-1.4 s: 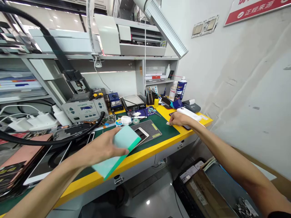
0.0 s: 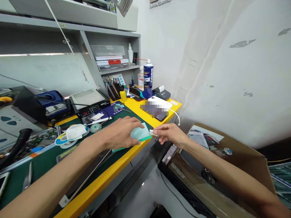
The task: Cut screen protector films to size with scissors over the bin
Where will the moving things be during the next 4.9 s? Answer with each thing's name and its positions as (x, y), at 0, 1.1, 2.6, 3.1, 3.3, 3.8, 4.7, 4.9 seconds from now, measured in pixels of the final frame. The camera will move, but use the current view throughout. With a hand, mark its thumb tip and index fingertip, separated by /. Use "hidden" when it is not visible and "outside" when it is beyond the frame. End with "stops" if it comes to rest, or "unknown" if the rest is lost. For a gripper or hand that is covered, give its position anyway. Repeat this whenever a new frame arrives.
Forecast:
green screen protector film: (134, 136) (136, 133) (140, 131) (144, 132) (144, 132) (144, 133) (142, 136) (142, 136)
small razor blade: (153, 132) (153, 139) (153, 140) (157, 140) (158, 140) (152, 144) (150, 147) (150, 148)
left hand: (141, 142)/(144, 129) (134, 137)/(143, 132) (139, 135)/(145, 131) (144, 136)/(148, 131) (143, 136)/(148, 130) (141, 137)/(148, 131) (147, 143)/(149, 133) (145, 142)/(148, 134)
right hand: (153, 132)/(153, 132) (152, 138)/(151, 136) (152, 137)/(154, 138) (154, 137)/(157, 138) (155, 138)/(157, 137) (149, 142)/(152, 142) (149, 144)/(151, 144) (147, 146)/(150, 146)

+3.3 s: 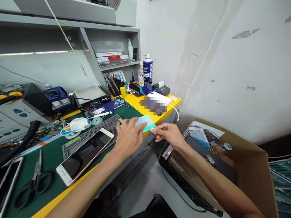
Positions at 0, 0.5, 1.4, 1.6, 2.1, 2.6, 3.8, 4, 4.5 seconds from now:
green screen protector film: (142, 125) (142, 126) (140, 129) (140, 129) (141, 129) (140, 129) (140, 129) (139, 130) (107, 137)
small razor blade: (153, 131) (147, 134) (146, 137) (145, 138) (140, 143) (135, 147) (152, 154) (158, 161) (153, 119)
narrow green film strip: hidden hidden hidden hidden hidden hidden (143, 146) (144, 143) (126, 141)
left hand: (141, 129)/(146, 124) (139, 130)/(146, 124) (144, 135)/(147, 127) (143, 134)/(146, 127) (142, 133)/(146, 127) (141, 133)/(146, 127) (142, 131)/(145, 123) (143, 130)/(140, 113) (101, 134)/(100, 135)
right hand: (151, 130)/(154, 130) (146, 134)/(149, 135) (145, 136)/(148, 136) (144, 138)/(147, 138) (140, 142)/(143, 143) (135, 146)/(139, 147) (155, 153)/(157, 153) (160, 159)/(162, 160) (154, 119)/(153, 118)

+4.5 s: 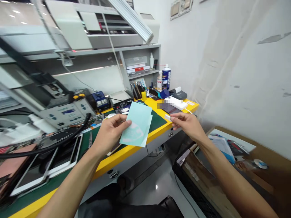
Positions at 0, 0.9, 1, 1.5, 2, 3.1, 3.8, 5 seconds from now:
green screen protector film: (136, 125) hidden hidden hidden hidden hidden hidden outside
small razor blade: (168, 117) (150, 120) stops
narrow green film strip: (148, 130) outside hidden hidden hidden hidden hidden hidden
right hand: (169, 118)/(168, 118) outside unknown

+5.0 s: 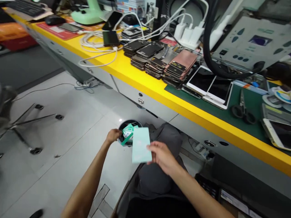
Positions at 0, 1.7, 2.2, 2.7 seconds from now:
green screen protector film: (141, 145) (146, 151) (222, 165) (214, 144)
round dark waste bin: (130, 133) (147, 139) stops
right hand: (145, 146)/(147, 148) (148, 176)/(155, 176) (251, 217)/(211, 196) (265, 195)/(228, 180)

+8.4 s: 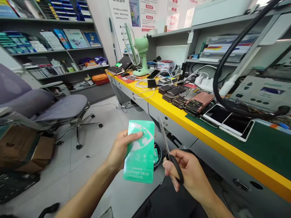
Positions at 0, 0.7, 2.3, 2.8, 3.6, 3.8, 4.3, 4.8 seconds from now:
green screen protector film: (140, 151) (139, 140) (141, 123) (161, 154) (155, 163) (155, 162) (154, 163) (155, 165)
black-handled scissors: (169, 155) (168, 148) (181, 115) (183, 127) (182, 161) (179, 160) (176, 160) (177, 161)
left hand: (145, 133)/(150, 136) (140, 125)/(146, 125) (154, 136)/(155, 141) unknown
right hand: (161, 164)/(167, 167) (159, 159)/(157, 160) (168, 126)/(167, 126) (175, 135)/(185, 137) (178, 173)/(178, 179) (176, 174)/(176, 178) (172, 173)/(174, 178) (173, 172)/(173, 179)

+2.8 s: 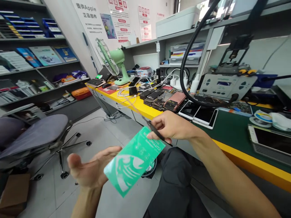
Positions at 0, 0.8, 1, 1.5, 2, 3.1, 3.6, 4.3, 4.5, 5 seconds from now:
green screen protector film: (134, 161) (131, 171) (131, 170) (131, 172) (132, 173) (136, 170) (135, 173) (126, 182) (125, 182) (123, 182)
black-handled scissors: (155, 130) (158, 162) (156, 162) (154, 162) (155, 163) (155, 160) (153, 162) (149, 170) stops
right hand: (146, 139)/(156, 138) (152, 174)/(157, 180) (150, 176)/(156, 180) (148, 176)/(155, 180) (149, 175)/(154, 182) (149, 175)/(157, 180) (146, 177)/(156, 181) (142, 181)/(154, 188) (143, 182)/(154, 189) (143, 184)/(155, 190)

